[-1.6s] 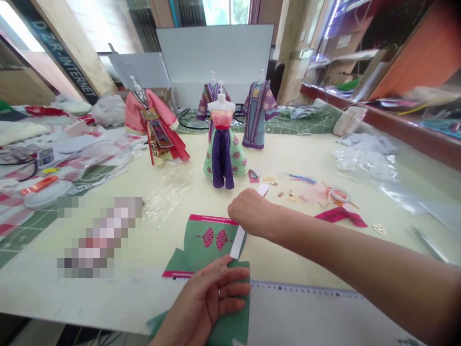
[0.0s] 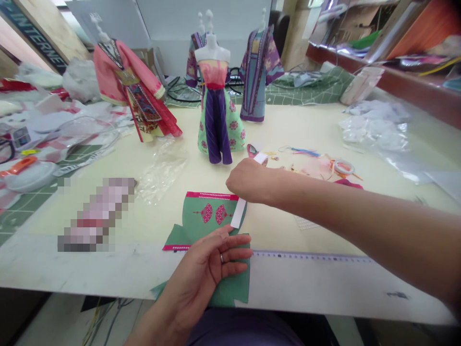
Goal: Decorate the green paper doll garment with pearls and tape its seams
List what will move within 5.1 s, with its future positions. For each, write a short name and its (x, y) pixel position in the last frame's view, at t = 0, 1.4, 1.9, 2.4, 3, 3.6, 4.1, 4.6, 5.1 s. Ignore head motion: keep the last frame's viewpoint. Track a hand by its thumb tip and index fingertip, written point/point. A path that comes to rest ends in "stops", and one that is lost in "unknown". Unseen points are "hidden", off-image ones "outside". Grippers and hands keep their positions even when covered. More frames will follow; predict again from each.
green paper doll garment: (205, 252) (205, 252) (205, 252) (205, 252) (205, 252) (203, 244) (196, 242) stops
roll of white double-sided tape: (258, 163) hidden (259, 163) hidden hidden hidden hidden hidden (295, 207)
left hand: (230, 233)/(235, 226) (231, 233)/(236, 226) (230, 233)/(237, 225) (230, 230)/(237, 223) (232, 232)/(233, 221) (221, 202)/(225, 197) (293, 236)/(296, 247) (283, 233)/(286, 243) (281, 227)/(281, 239)

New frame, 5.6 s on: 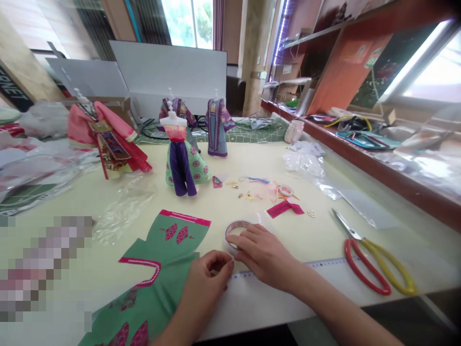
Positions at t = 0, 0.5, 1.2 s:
roll of white double-sided tape: (241, 237) (245, 240) (230, 234)
left hand: (235, 260)/(234, 268) (242, 266)/(244, 273) (238, 262)/(239, 263)
right hand: (236, 254)/(227, 244) (244, 258)/(234, 251) (240, 250)/(227, 250)

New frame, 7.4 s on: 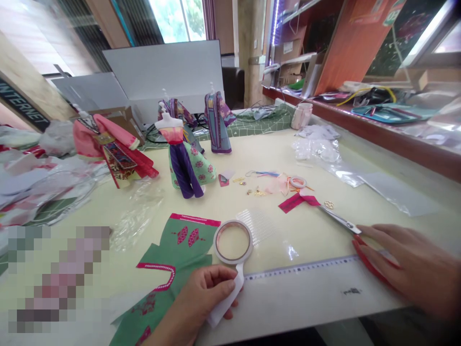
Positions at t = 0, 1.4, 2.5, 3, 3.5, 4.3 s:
roll of white double-sided tape: (233, 242) (245, 226) (236, 226) (241, 230) (242, 236) (253, 231)
left hand: (242, 278)/(241, 279) (229, 263)/(229, 252) (252, 283)/(243, 285) (248, 278)/(242, 285) (263, 289)/(251, 296) (268, 293)/(257, 275)
right hand: (357, 244)/(351, 232) (260, 245)/(262, 248) (257, 239)/(255, 233) (260, 243)/(259, 236) (264, 246)/(261, 241) (274, 242)/(272, 238)

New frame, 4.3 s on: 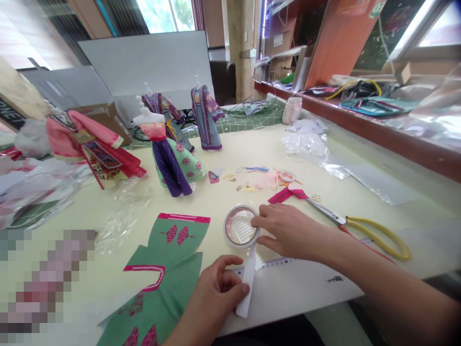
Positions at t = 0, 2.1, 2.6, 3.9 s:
roll of white double-sided tape: (242, 226) (230, 220) stops
scissors with red and yellow handles: (352, 226) (310, 250) (275, 212) (245, 218)
left hand: (254, 286)/(244, 269) (238, 250)/(238, 256) (227, 248)/(228, 255) (215, 246)/(220, 248)
right hand: (261, 236)/(259, 233) (328, 264)/(301, 232) (277, 203)/(259, 203) (252, 206)/(252, 208)

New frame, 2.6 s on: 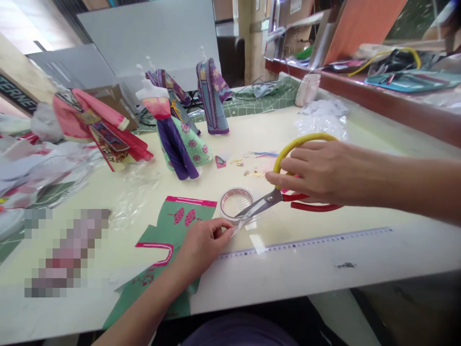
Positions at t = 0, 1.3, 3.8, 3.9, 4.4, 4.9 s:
roll of white double-sided tape: (236, 204) (236, 204) (236, 204) (236, 204) (233, 201) (272, 201)
scissors with red and yellow handles: (288, 190) (254, 197) (253, 206) (264, 201) (233, 217) (281, 225)
left hand: (233, 230)/(234, 236) (221, 227)/(226, 230) (219, 227)/(221, 234) (219, 229)/(222, 235) (218, 229)/(221, 238) (247, 248)/(261, 234)
right hand: (289, 184)/(268, 185) (260, 188)/(260, 190) (272, 210)/(263, 192) (280, 204)/(265, 190) (245, 221)/(228, 201) (295, 224)/(279, 197)

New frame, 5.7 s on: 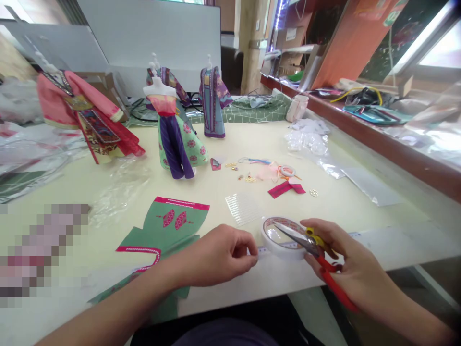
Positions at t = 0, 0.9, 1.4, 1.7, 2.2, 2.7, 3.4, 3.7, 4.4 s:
green paper doll garment: (156, 261) (156, 261) (156, 261) (153, 258) (158, 230) stops
roll of white double-sided tape: (285, 236) (295, 241) (300, 244) (284, 239) (259, 233) (254, 227) (239, 217) (242, 216) (244, 233)
scissors with red and yellow handles: (319, 252) (338, 255) (348, 256) (325, 255) (290, 253) (275, 232) (255, 220) (277, 205) (244, 213)
clear sheet of pearl stickers: (242, 208) (250, 192) (253, 182) stops
left hand: (255, 260)/(255, 268) (252, 238)/(251, 211) (229, 232)/(236, 205) (179, 249)/(187, 217) (190, 217)/(191, 202) (232, 252)/(238, 259) (260, 262)/(255, 258) (276, 267)/(264, 259) (282, 272)/(273, 269)

